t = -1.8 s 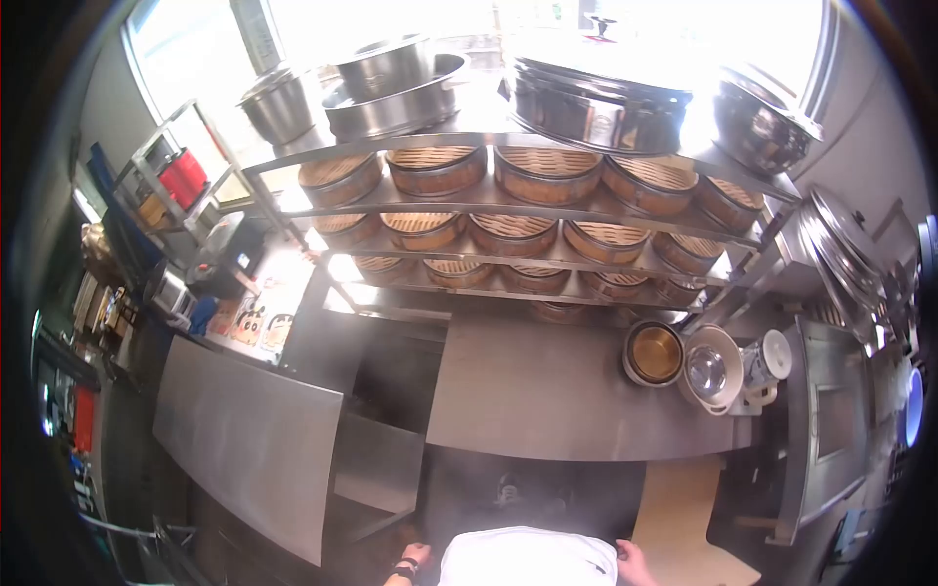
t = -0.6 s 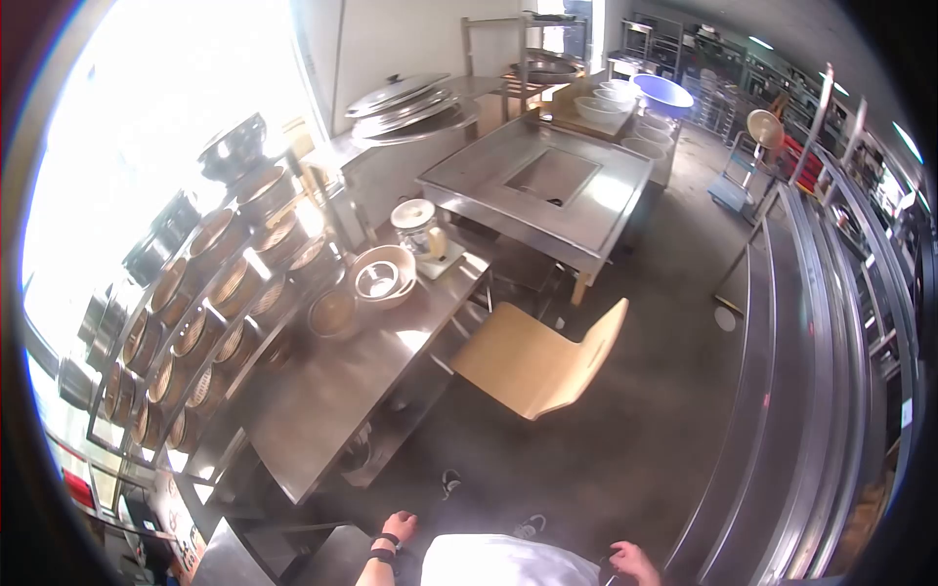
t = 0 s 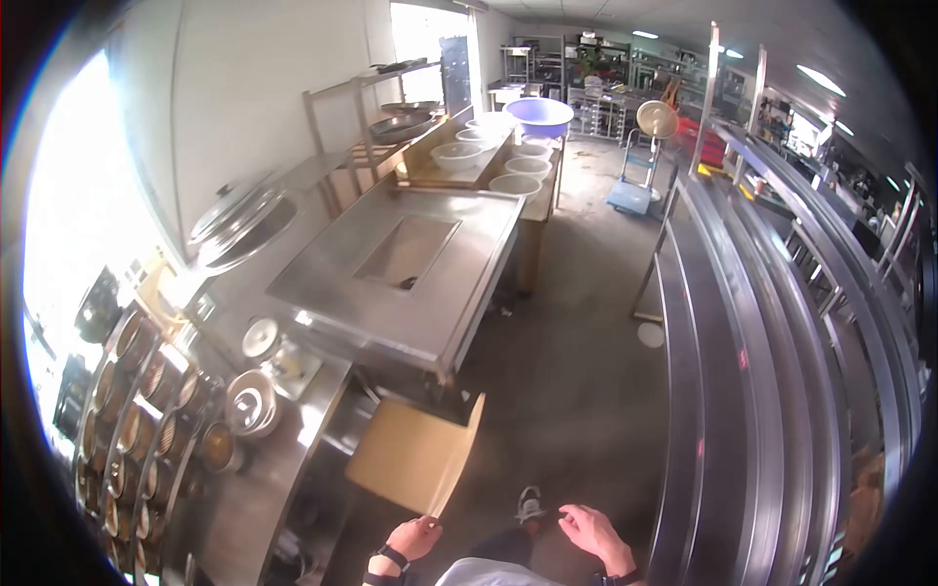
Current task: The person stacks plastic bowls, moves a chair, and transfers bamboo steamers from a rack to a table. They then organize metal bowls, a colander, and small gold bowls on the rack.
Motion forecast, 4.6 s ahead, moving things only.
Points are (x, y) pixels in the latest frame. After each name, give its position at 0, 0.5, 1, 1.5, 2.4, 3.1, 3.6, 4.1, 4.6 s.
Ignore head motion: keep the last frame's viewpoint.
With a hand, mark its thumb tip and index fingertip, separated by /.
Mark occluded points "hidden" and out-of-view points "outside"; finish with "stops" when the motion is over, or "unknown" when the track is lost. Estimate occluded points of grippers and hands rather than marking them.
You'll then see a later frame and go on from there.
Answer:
clear plastic bowl: (514, 186) (514, 186) (514, 186) (514, 186) (514, 186) (524, 152) stops
left hand: (440, 530)/(437, 525) (518, 380)/(509, 381) (555, 238)/(549, 244) (542, 200)/(538, 206) (525, 189)/(526, 193) (532, 153)/(533, 155) (533, 160)/(531, 168) (530, 159)/(522, 165) (527, 157)/(525, 161)
right hand: (563, 520)/(564, 508) (628, 366)/(628, 363) (634, 245)/(634, 244) (601, 185)/(600, 186) (556, 141)/(554, 144) (547, 154)/(547, 157) (551, 140)/(551, 142) stops

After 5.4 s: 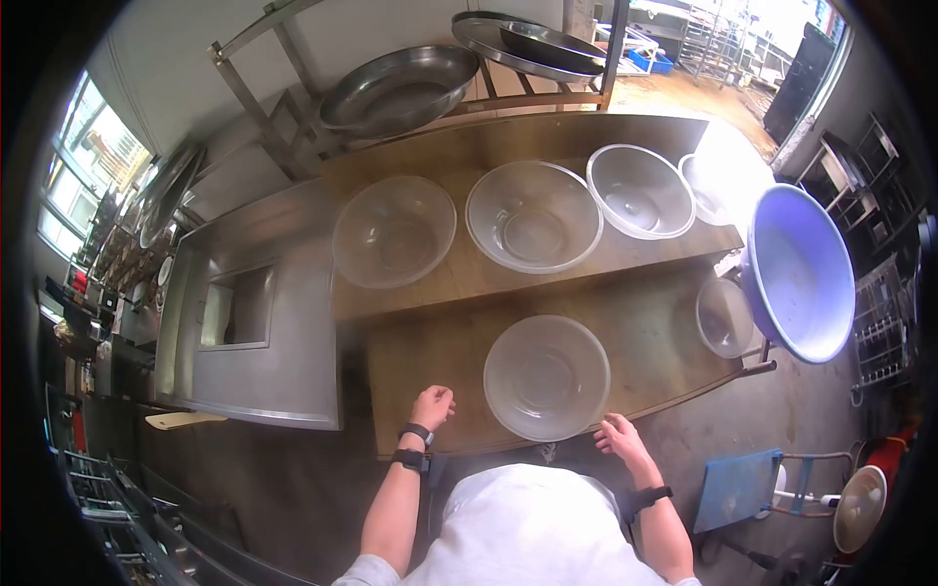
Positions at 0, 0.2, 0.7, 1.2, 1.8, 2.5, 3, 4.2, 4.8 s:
clear plastic bowl: (394, 231) (394, 231) (391, 235) (462, 339) (609, 366) (609, 366) (609, 366) hidden hidden
clear plastic bowl: (533, 217) (533, 217) (533, 217) (533, 217) (533, 217) (531, 220) (549, 336) hidden hidden
clear plastic bowl: (640, 192) (640, 192) (640, 192) (640, 192) (640, 192) (640, 192) (640, 192) (552, 375) (560, 375)
left hand: (450, 390)/(450, 392) (400, 326)/(405, 331) (378, 286)/(379, 294) (431, 408)/(429, 412) (538, 427)/(536, 431) (543, 263)/(540, 270) (520, 389)/(519, 393) (512, 415)/(494, 415) (525, 419)/(504, 416)
right hand: (603, 422)/(605, 416) (603, 427)/(602, 422) (614, 445)/(610, 441) (640, 409)/(634, 409) (685, 381)/(678, 382) (705, 373)/(697, 373) (693, 261)/(682, 272) (634, 388)/(633, 384) (731, 347)/(717, 362)

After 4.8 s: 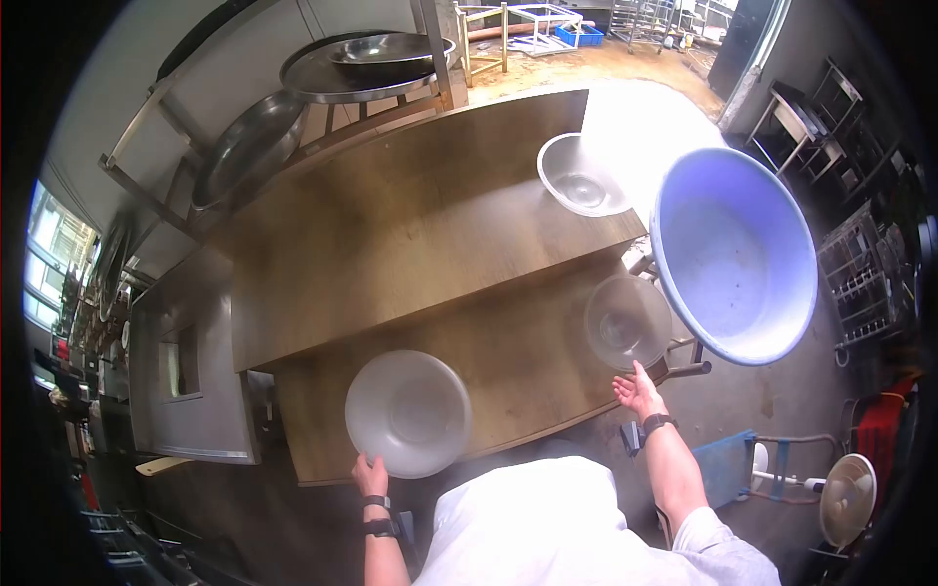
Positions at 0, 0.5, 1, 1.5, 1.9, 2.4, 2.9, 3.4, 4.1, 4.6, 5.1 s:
small clear plastic bowl: (627, 322) (597, 327) (480, 383) (409, 432) (389, 425) hidden hidden hidden hidden hidden hidden
small clear plastic bowl: (586, 174) (586, 174) (586, 174) (579, 183) (490, 316) (407, 417) (410, 400) (410, 400) (410, 400) hidden hidden
left hand: (379, 456)/(366, 451) (455, 437)/(451, 434) (457, 438)/(443, 420) (408, 484)/(393, 474) (390, 474)/(376, 467) (355, 529)/(358, 524) (345, 571)/(351, 567) (269, 579)/(275, 577) (222, 568)/(229, 568) (191, 556)/(196, 556) (156, 540)/(160, 541)
right hand: (635, 359)/(625, 374) (618, 362)/(613, 371) (607, 279)/(595, 286) (606, 211)/(601, 218) (537, 347)/(534, 350) (438, 460)/(444, 457) (432, 483)/(433, 482) (293, 516)/(299, 514) (189, 487)/(195, 489) (150, 480)/(154, 482) (129, 474)/(133, 475)

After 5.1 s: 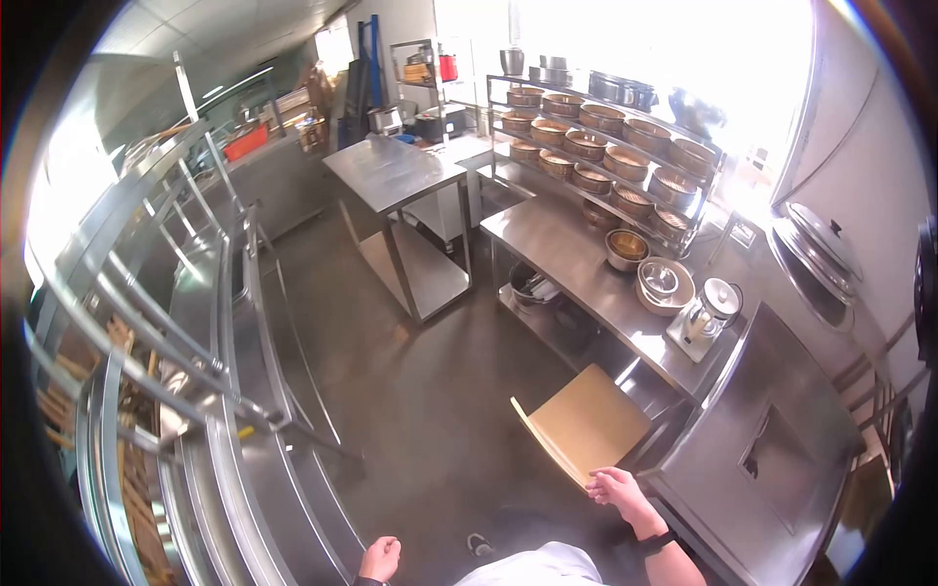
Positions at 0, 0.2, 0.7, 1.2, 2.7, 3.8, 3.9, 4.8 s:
round bamboo steamer: (690, 155) (690, 155) (690, 155) (690, 155) (682, 151) (562, 227) (556, 233) (564, 219)
round bamboo steamer: (646, 136) (646, 136) (646, 136) (646, 136) (646, 136) (606, 152) (596, 160) (552, 237)
left hand: (398, 541)/(395, 536) (385, 473)/(382, 473) (383, 320)/(383, 324) (431, 232)/(430, 237) (561, 179)/(561, 183) (579, 148)/(580, 138) (569, 156)/(571, 147) (540, 212)/(541, 216)
right hand: (601, 475)/(592, 475) (574, 435)/(568, 437) (558, 333)/(554, 337) (550, 279)/(548, 283) (676, 152)/(687, 152) (563, 242)/(571, 240) (561, 247)/(569, 245) (576, 235)/(578, 244)

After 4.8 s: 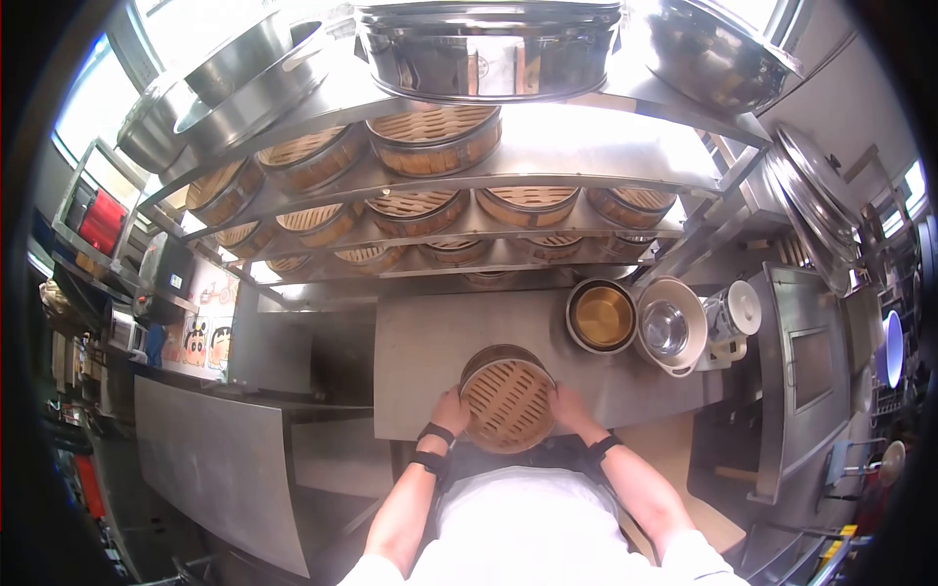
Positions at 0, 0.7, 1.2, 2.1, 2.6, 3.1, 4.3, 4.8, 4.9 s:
round bamboo steamer: (503, 369) (505, 379) (507, 396) hidden hidden hidden hidden hidden hidden
round bamboo steamer: (509, 404) (505, 387) (507, 400) (450, 561) outside (229, 580) (137, 450) (124, 413) (124, 404)
left hand: (465, 397)/(461, 388) (465, 393)/(466, 388) (476, 404)/(462, 385) (401, 572)/(393, 535) outside unknown
right hand: (548, 387)/(552, 387) (546, 381)/(547, 378) (544, 404)/(544, 393) (498, 584)/(498, 550) outside (220, 585)/(223, 569) (130, 446)/(143, 442) (133, 450)/(144, 446) (137, 463)/(149, 460)

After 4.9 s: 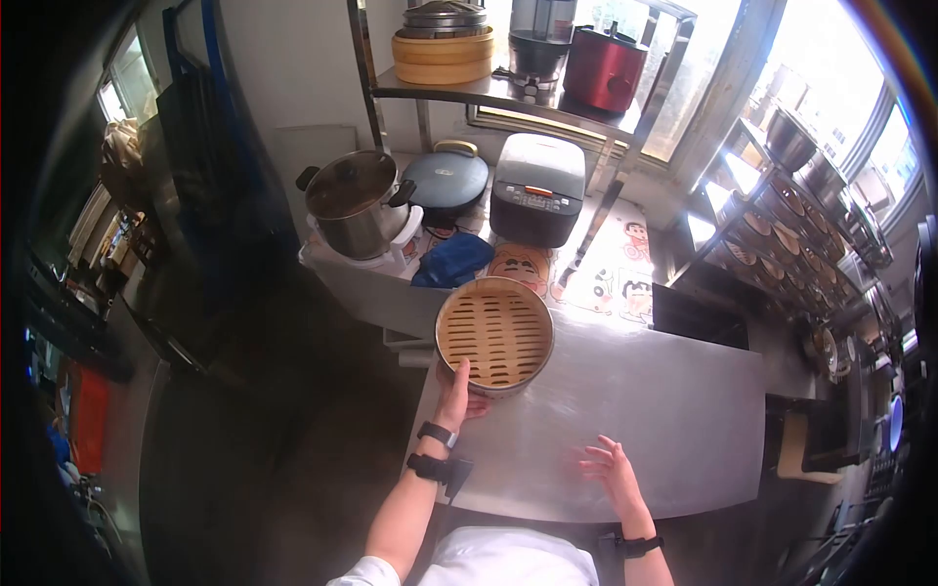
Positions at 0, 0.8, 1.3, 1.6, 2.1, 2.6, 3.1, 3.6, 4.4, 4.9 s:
round bamboo steamer: (832, 244) (832, 244) (832, 244) (832, 244) (832, 244) (832, 244) (832, 248) (842, 275) (771, 369) (776, 369)
left hand: (465, 358)/(454, 364) (631, 529)/(624, 525) (729, 539)/(719, 537) (769, 497)/(761, 497) (805, 444)/(797, 442) (839, 357)/(832, 352) (849, 274)/(850, 254) (855, 299)/(857, 288) (806, 346)/(800, 329) (827, 248)/(823, 232)
right hand: (618, 443)/(599, 438) (703, 553)/(695, 547) (757, 571)/(752, 566) (783, 538)/(779, 535) (826, 451)/(821, 449) (842, 386)/(837, 385) (845, 364)/(840, 364) (851, 340)/(841, 344) (794, 371)/(790, 375) (796, 372)/(791, 378)

